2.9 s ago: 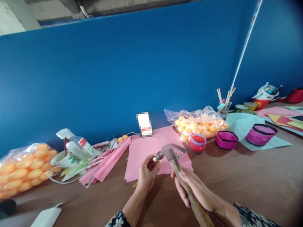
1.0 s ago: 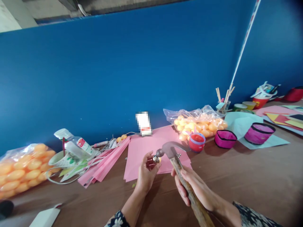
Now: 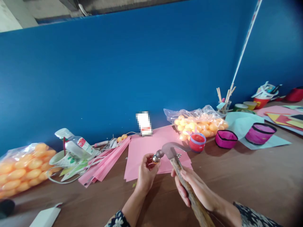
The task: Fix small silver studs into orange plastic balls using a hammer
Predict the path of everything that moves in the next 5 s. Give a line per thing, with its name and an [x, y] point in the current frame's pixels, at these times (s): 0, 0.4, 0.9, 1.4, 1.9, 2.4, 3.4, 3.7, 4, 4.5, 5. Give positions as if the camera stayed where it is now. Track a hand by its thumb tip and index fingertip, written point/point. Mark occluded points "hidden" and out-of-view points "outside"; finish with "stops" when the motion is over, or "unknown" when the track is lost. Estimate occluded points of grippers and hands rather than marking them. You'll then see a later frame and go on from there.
left hand: [160, 163]/[155, 156] [159, 163]/[155, 153] [160, 164]/[156, 155] [159, 161]/[156, 156] [157, 159]/[154, 156] [156, 159]/[154, 155] [158, 161]/[153, 151] [158, 161]/[154, 153] [156, 159]/[152, 150] [159, 161]/[153, 151] [159, 161]/[155, 153]

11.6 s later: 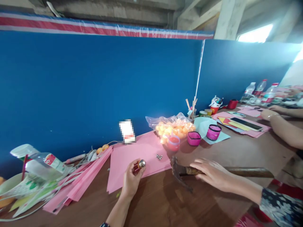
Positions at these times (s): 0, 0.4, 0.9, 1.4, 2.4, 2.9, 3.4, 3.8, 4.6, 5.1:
claw hammer with wooden handle: [214, 172] [213, 168] [207, 168] stops
left hand: [144, 167]/[140, 160] [145, 167]/[141, 160] [145, 167]/[140, 160] [144, 167]/[141, 160] [138, 163]/[140, 158] [138, 164]/[140, 158] stops
right hand: [198, 173]/[190, 166] [197, 171]/[190, 165] [197, 171]/[191, 165] [195, 168]/[189, 162] [143, 167]/[142, 159] [143, 164]/[141, 160] [144, 164]/[142, 160] [146, 163]/[142, 159] [144, 166]/[143, 162] [144, 166]/[143, 163]

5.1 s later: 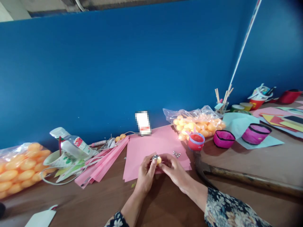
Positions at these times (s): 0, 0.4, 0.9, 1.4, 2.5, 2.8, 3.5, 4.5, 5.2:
left hand: [156, 160]/[156, 153] [156, 160]/[156, 155] [155, 160]/[157, 154] [157, 161]/[158, 154] [156, 160]/[158, 154] [155, 160]/[158, 155] [160, 163]/[159, 155] stops
right hand: [160, 163]/[159, 159] [161, 165]/[159, 159] [164, 165]/[159, 155] [165, 164]/[158, 155] [165, 165]/[158, 155] [164, 164]/[158, 156] [164, 166]/[158, 155] stops

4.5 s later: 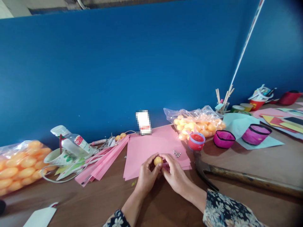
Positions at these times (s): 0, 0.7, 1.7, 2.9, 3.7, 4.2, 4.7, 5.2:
orange plastic ball with silver studs: [158, 161] [158, 163] [158, 162] [152, 158] [157, 159] [158, 160] stops
left hand: [161, 163]/[159, 154] [162, 163]/[160, 158] [161, 165]/[156, 160] [155, 158]/[153, 151] [160, 164]/[157, 156] [161, 163]/[158, 152] [161, 165]/[159, 154] [161, 165]/[160, 155]
right hand: [164, 166]/[159, 156] [164, 167]/[159, 158] [164, 167]/[160, 160] [167, 160]/[162, 153] [173, 156]/[166, 153] [164, 160]/[162, 158] [165, 161]/[163, 159] [166, 163]/[164, 163]

